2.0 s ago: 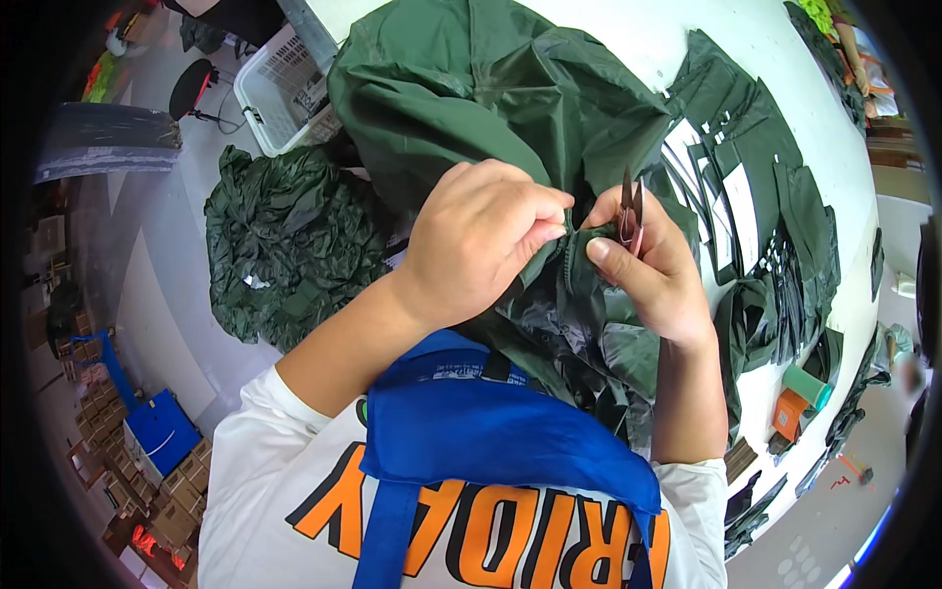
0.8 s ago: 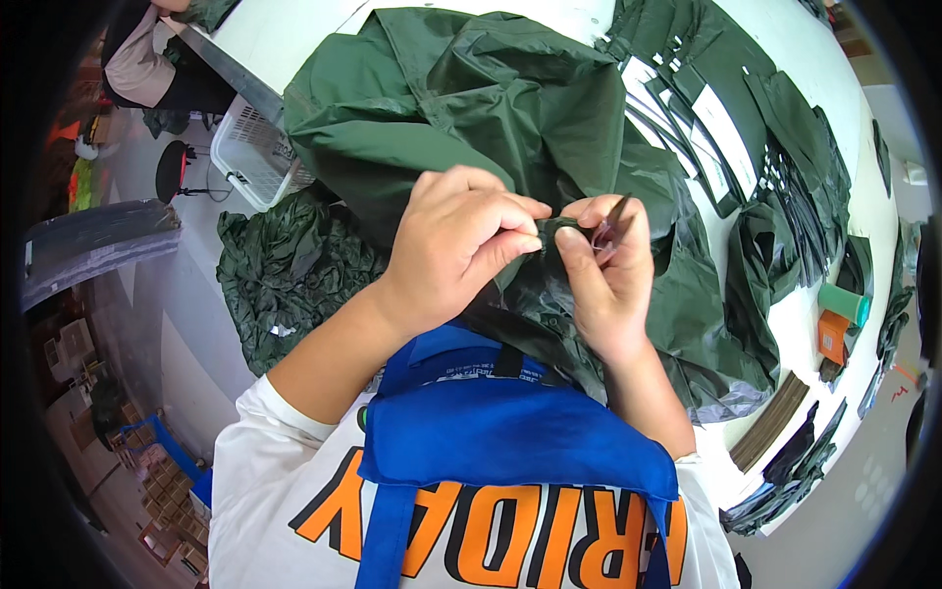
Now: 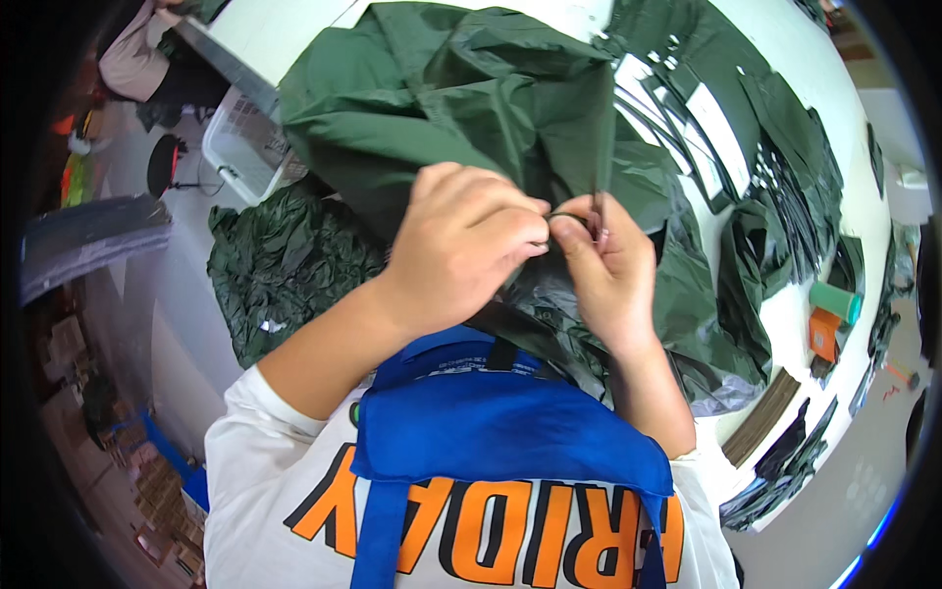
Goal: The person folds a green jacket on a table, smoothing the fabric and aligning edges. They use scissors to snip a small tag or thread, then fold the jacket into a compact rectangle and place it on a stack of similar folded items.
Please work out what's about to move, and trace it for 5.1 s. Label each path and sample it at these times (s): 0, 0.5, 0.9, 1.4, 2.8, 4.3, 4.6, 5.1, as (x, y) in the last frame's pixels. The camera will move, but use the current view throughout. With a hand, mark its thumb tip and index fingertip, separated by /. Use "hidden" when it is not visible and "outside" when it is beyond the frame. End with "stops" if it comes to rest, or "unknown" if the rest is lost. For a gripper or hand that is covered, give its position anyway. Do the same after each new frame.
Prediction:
green jacket: (493, 147) (529, 172) (592, 223) (645, 205) (589, 175) (641, 205) (613, 221) (596, 204)
small pink-handled scissors: (598, 225) (585, 237) (704, 173) hidden hidden hidden hidden hidden
left hand: (533, 244)/(529, 236) (532, 271)/(525, 250) (447, 144)/(388, 160) outside (503, 74)/(460, 102) outside (345, 4)/outside (620, 277)/(620, 271)
right hand: (553, 224)/(559, 221) (560, 253)/(565, 228) (729, 216)/(781, 199) (870, 326)/(877, 324) (503, 121)/(506, 128) (709, 382)/(709, 395) (687, 360)/(695, 357) (664, 332)/(666, 327)

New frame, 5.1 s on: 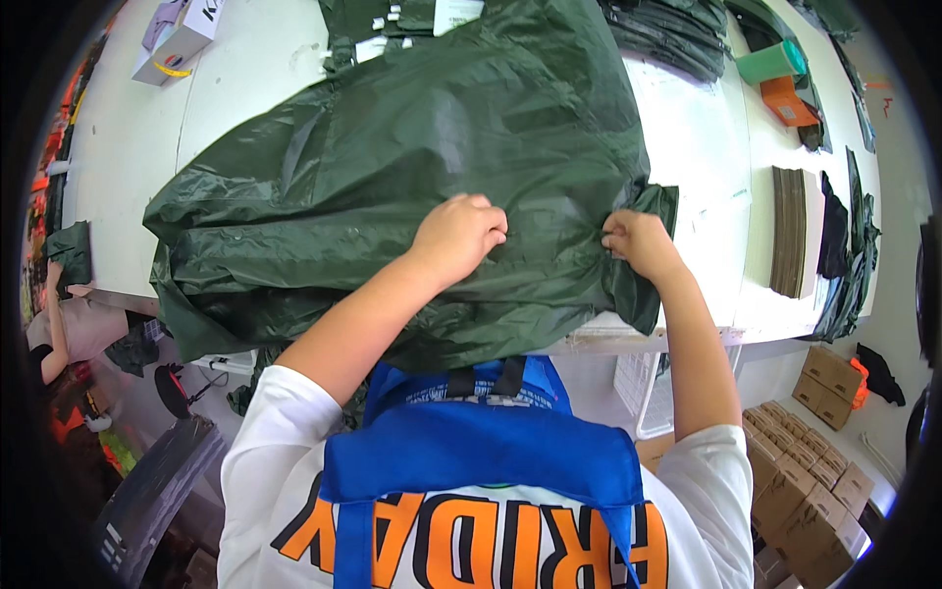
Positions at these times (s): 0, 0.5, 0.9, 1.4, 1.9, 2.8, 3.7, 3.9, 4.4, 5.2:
green jacket: (434, 191) (441, 180) (432, 204) (444, 217) (447, 214) (334, 293) (302, 332) (298, 328) (298, 317) (370, 245)
left hand: (501, 238)/(497, 232) (486, 240)/(482, 235) (414, 242)/(405, 226) (374, 291)/(370, 282) (385, 300)/(378, 295) (333, 399)/(310, 385) (265, 369)/(268, 364) (271, 373)/(274, 377) (299, 382)/(291, 379) (196, 379)/(196, 371)
right hand: (606, 243)/(606, 235) (604, 238)/(614, 235) (657, 235)/(664, 233) (495, 262)/(492, 249) (505, 266)/(509, 256) (330, 392)/(294, 385) (325, 376)/(309, 372) (322, 379)/(314, 373) (338, 350)/(340, 349) (458, 84)/(469, 81)

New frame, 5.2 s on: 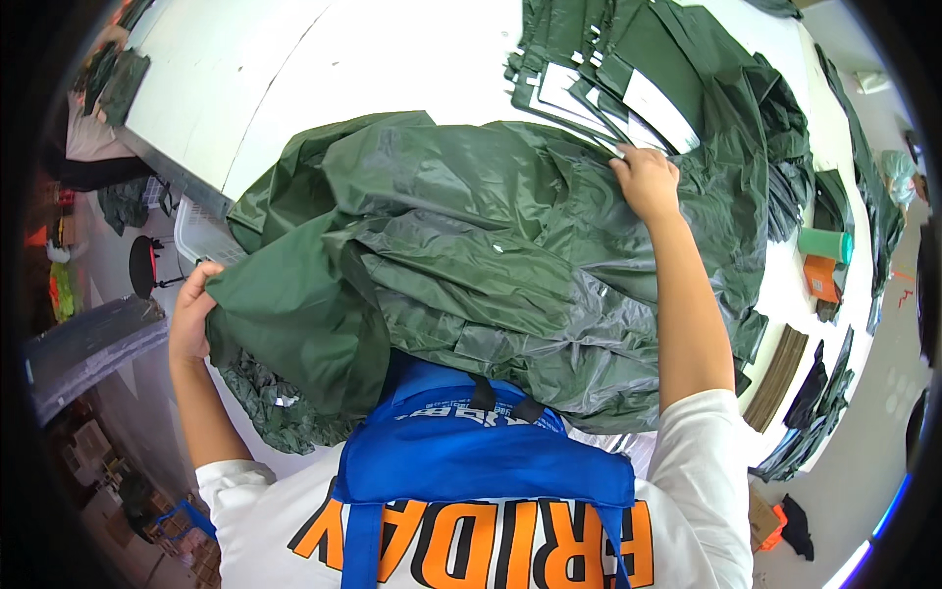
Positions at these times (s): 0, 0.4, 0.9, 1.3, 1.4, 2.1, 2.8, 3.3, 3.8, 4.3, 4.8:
green jacket: (500, 258) (506, 264) (458, 262) (492, 246) (490, 241) (515, 228) (479, 258) (607, 85) (580, 105) (544, 151) (556, 157)
left hand: (219, 291)/(222, 282) (229, 300)/(227, 296) (172, 95)/(204, 95) (246, 297)/(244, 268) (247, 287)/(249, 260) (180, 143)/(186, 141) unknown
right hand: (619, 156)/(625, 157) (616, 196)/(628, 170) (731, 184)/(725, 175) (686, 407)/(675, 410) (673, 396)/(668, 398) (654, 406)/(643, 390) (787, 516)/(804, 495) unknown

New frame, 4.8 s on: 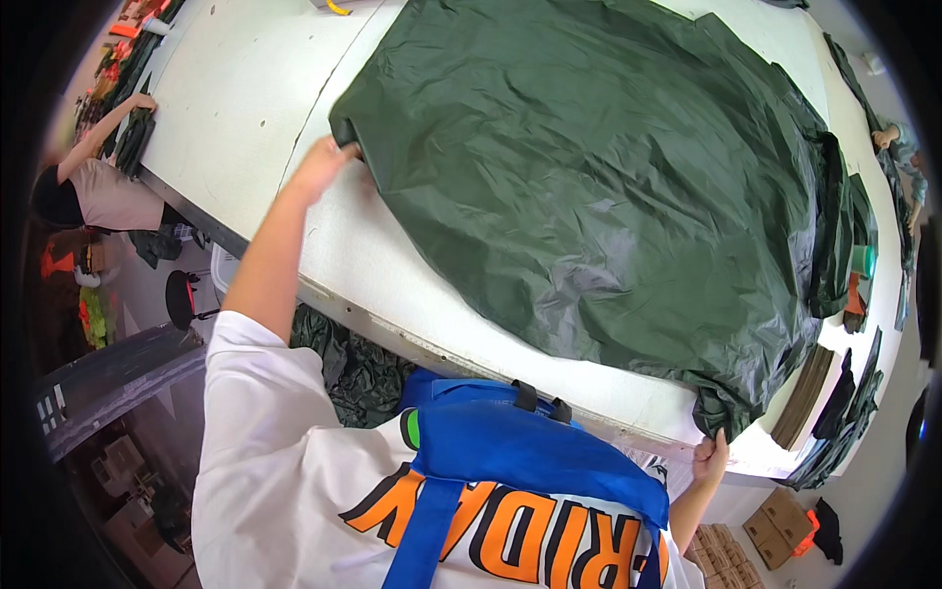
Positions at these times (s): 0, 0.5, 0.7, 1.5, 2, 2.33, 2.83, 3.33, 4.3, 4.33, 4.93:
green jacket: (589, 191) (588, 165) (578, 151) (588, 226) (634, 231) (626, 248) (634, 257) (656, 265) (660, 295) (656, 295) (641, 300)
left hand: (358, 145)/(362, 135) (276, 41)/(293, 31) (229, 41)/(224, 52) (308, 189)/(297, 155) (450, 272)/(449, 221) (635, 142)/(644, 149) (740, 285)/(771, 276) (798, 229)/(805, 192) (730, 394)/(756, 375) (729, 397)/(754, 376) (661, 443)/(692, 434)
right hand: (739, 430)/(732, 432) (829, 429)/(840, 415) (829, 457)/(848, 438) (735, 459)/(742, 453) (847, 308)/(842, 307) (746, 336)/(748, 316) (804, 341)/(811, 347) (817, 334)/(823, 337) (760, 424)/(755, 419) (772, 408)/(766, 404) (679, 482)/(673, 480)

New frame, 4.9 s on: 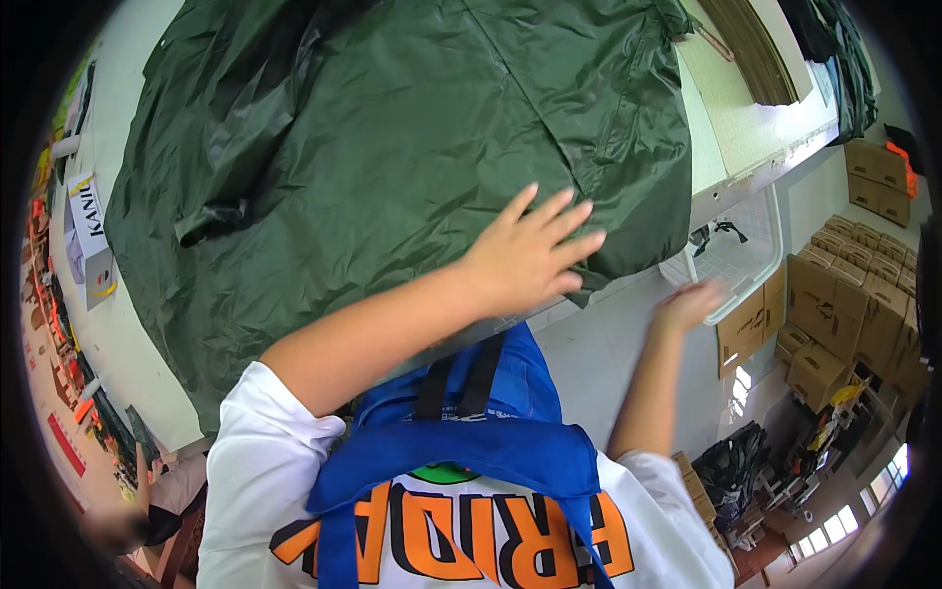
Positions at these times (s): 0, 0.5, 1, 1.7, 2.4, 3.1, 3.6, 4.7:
green jacket: (405, 169) (368, 190) (366, 204) (376, 209) (334, 228) (318, 230) (312, 227) (321, 197)
left hand: (568, 278)/(600, 228) (540, 283)/(558, 241) (267, 335)/(216, 324) (226, 376)/(235, 374) (217, 402)/(239, 375) (246, 387)/(248, 365) (237, 386)/(234, 368) (143, 190)/(116, 178)
right hand: (697, 266)/(687, 270) (566, 302)/(558, 277) (686, 150)/(662, 118) (671, 87)/(670, 87) (494, 299)/(475, 264) (491, 273)/(465, 223) (490, 276)/(466, 224) (481, 290)/(463, 236)

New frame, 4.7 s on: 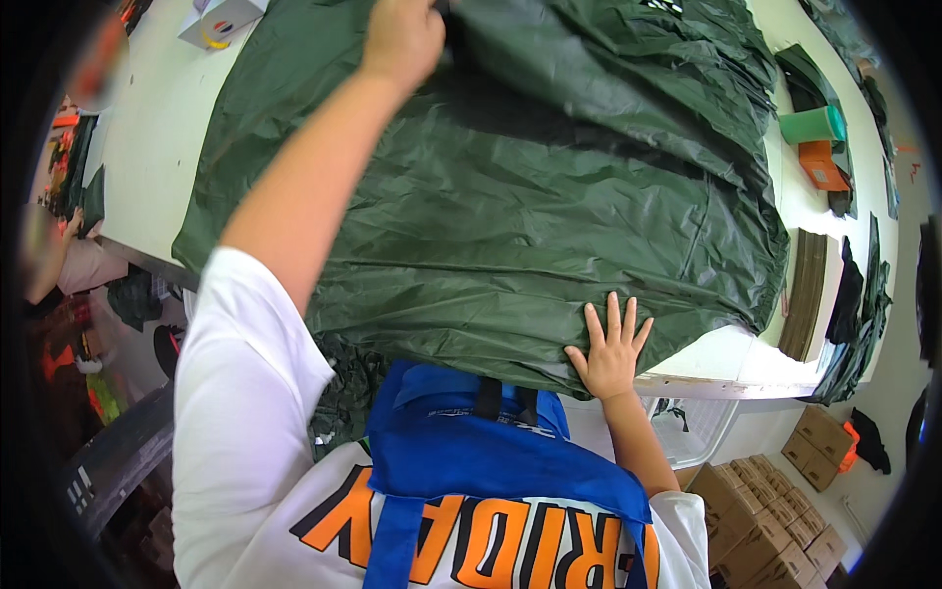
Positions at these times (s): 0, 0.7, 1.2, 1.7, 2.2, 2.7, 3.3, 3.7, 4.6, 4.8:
green jacket: (500, 184) (416, 182) (418, 216) (419, 223) (404, 242) (505, 202) (528, 212) (497, 213) (475, 210) (483, 198)
left hand: (442, 22)/outside (221, 262)/(203, 251) (197, 260)/(197, 263) (244, 289)/(244, 283) (214, 172)/(205, 169) (418, 191)/(408, 175) (427, 184)/(421, 161) (534, 328)/(537, 328) (504, 333)/(490, 334) (482, 303)/(479, 305)
right hand: (568, 349)/(589, 308) (591, 342)/(610, 300) (597, 350)/(619, 312) (601, 402)/(595, 383) (680, 255)/(695, 235) (660, 241)/(678, 229) (729, 335)/(727, 346) (705, 288)/(705, 297) (708, 295)/(706, 306) (702, 302)/(702, 314)

